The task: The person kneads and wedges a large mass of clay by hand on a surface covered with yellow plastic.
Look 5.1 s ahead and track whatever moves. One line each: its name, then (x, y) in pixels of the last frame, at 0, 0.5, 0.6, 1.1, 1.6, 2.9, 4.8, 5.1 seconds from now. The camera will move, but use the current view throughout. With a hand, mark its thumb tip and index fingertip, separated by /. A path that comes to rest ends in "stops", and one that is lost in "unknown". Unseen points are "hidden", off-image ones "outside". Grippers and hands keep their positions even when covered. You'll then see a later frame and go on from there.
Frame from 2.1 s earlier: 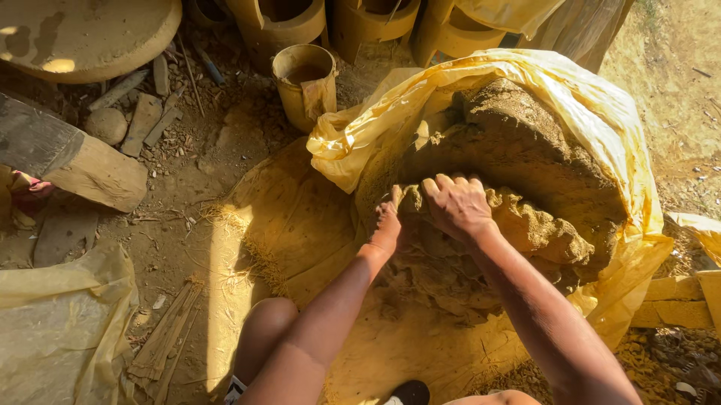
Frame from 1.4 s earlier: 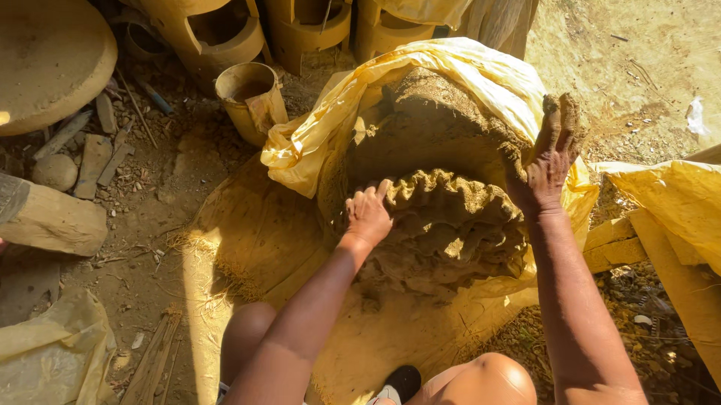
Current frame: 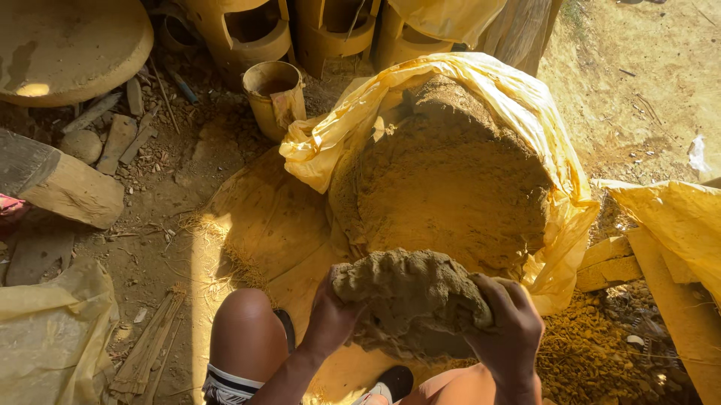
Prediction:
kneaded lump of brown clay: (411, 298) (439, 230) (432, 236) (458, 223) (462, 227) (455, 226) (449, 232) (444, 231)
left hand: (368, 300)/(354, 275) (384, 243)/(366, 204) (409, 229)/(406, 197) (451, 237)/(477, 206) (462, 215)/(461, 215) (436, 220)/(459, 210) (394, 256)/(405, 232) (407, 232)/(430, 208)
right hand: (464, 310)/(477, 280) (430, 222)/(424, 202) (451, 230)/(448, 203) (531, 278)/(540, 254) (522, 292)/(526, 269) (521, 264)/(518, 249) (480, 269)/(482, 234) (452, 260)/(476, 224)

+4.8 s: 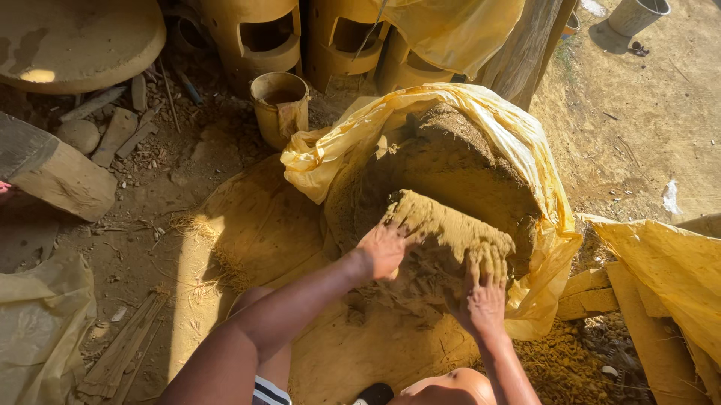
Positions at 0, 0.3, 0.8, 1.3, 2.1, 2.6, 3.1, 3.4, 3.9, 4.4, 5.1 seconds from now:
kneaded lump of brown clay: (443, 245) (439, 242) (447, 227) (436, 229) (442, 244) (439, 256) (440, 261) (445, 257) (446, 245) stops
left hand: (389, 264)/(401, 243) (404, 242)/(428, 220) (418, 207)/(414, 187) (399, 214)/(430, 204) (415, 267)/(420, 225) (425, 235)/(419, 231) (431, 254)/(418, 243) (430, 250)/(418, 232) (424, 236)/(415, 225) (428, 239)/(415, 225) (415, 253)/(421, 224)
right hand: (470, 283)/(474, 249) (445, 272)/(469, 239) (460, 249)/(478, 227) (444, 237)/(455, 205) (437, 283)/(449, 246) (445, 276)/(445, 244) (456, 275)/(463, 236) (505, 251)/(480, 230) (439, 252)/(444, 224) (557, 312)/(550, 304) (651, 396)/(656, 371)

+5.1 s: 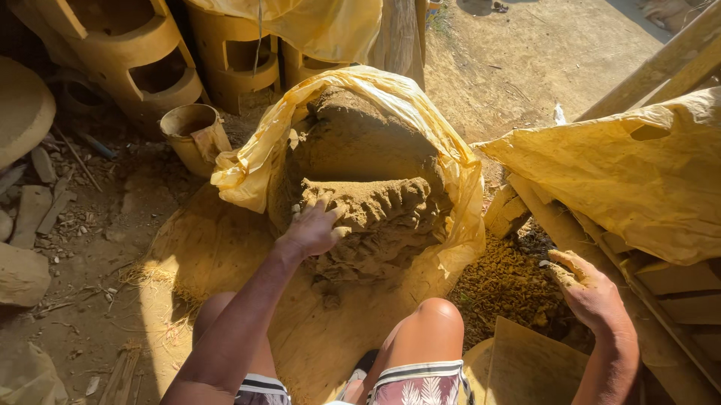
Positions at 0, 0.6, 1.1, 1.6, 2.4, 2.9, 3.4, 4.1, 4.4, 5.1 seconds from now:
kneaded lump of brown clay: (366, 216) (357, 220) (357, 220) (361, 205) (362, 207) (351, 197) (358, 209) (360, 212) (345, 267) (373, 204)
left hand: (346, 228)/(344, 203) (401, 330)/(406, 309) (364, 347)/(379, 272) (324, 207)/(342, 180) (326, 243)/(330, 217) (327, 212)/(309, 178) (321, 217)/(334, 199) (311, 203)/(314, 184) (298, 288)/(288, 257) (335, 229)/(330, 236)
right hand: (556, 276)/(556, 256) (488, 277)/(486, 251) (445, 265)/(443, 237) (367, 204)/(348, 179) (351, 243)/(343, 208) (334, 191)/(330, 172) (392, 217)/(402, 187) (419, 227)/(419, 211) (390, 270)/(399, 245) (347, 210)/(355, 179)

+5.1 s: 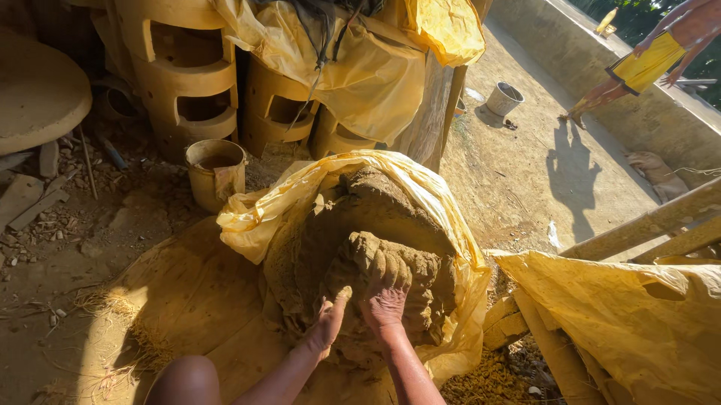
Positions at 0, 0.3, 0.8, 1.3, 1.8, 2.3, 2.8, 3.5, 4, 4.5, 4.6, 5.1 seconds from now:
kneaded lump of brown clay: (389, 283) (384, 288) (380, 288) (386, 290) (391, 274) (391, 274) (391, 274) (391, 274) (391, 274) (402, 267) (395, 268) (398, 248)
left hand: (339, 297)/(328, 300) (306, 279)/(308, 284) (316, 285)/(309, 290) (319, 289)/(323, 295) (376, 334)/(383, 333) (370, 321)/(375, 313) (376, 326)/(383, 320) (379, 326)/(386, 324) (336, 305)/(346, 303) (401, 284)/(391, 232) (378, 305)/(386, 255) (377, 221)/(391, 212)
right hand: (362, 283)/(380, 255) (358, 285)/(377, 255) (359, 283)/(379, 252) (409, 315)/(419, 282) (391, 344)/(387, 324) (443, 363)/(440, 346) (471, 350)/(450, 325) (463, 370)/(460, 328) (563, 404)/(566, 396) (407, 279)/(417, 245) (399, 286)/(411, 252) (405, 251)/(428, 228)

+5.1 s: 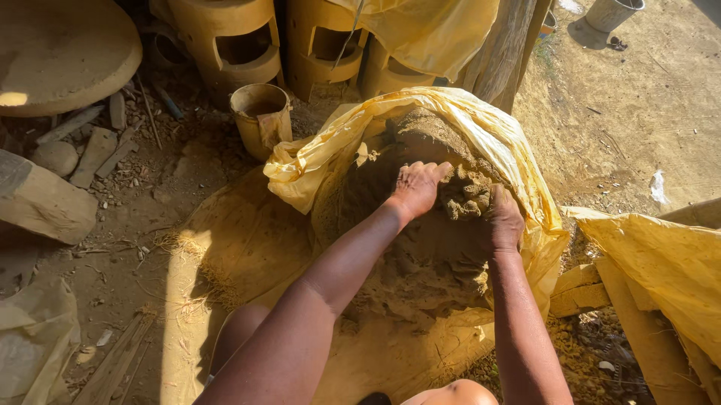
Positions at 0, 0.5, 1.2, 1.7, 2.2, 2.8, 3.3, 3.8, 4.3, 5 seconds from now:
kneaded lump of brown clay: (453, 211) (432, 242) (425, 253) (425, 204) (422, 255) (416, 225) (425, 249) (412, 241) (407, 236) (410, 252)
left hand: (431, 180)/(448, 169) (419, 269)/(429, 218) (369, 295)/(392, 260) (398, 178)/(403, 171) (377, 299)/(385, 248) (380, 220)/(388, 180) (367, 227)/(372, 198) (352, 267)/(356, 216) (349, 235)/(366, 196) (347, 229)/(362, 205)
right hand: (463, 214)/(492, 188) (436, 273)/(452, 229) (440, 304)/(447, 262) (426, 200)/(448, 178) (417, 297)/(432, 257) (422, 206)/(433, 180) (406, 244)/(393, 217) (397, 246)/(390, 216) (428, 284)/(460, 246) (463, 279)/(478, 265)

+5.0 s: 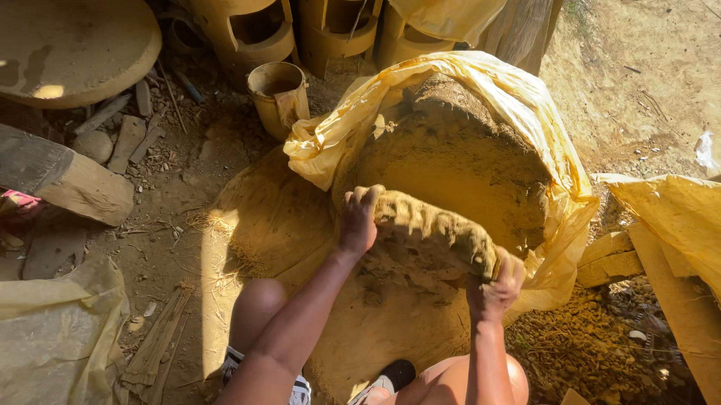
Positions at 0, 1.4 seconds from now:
left hand: (363, 217)/(377, 192) (437, 239)/(410, 225)

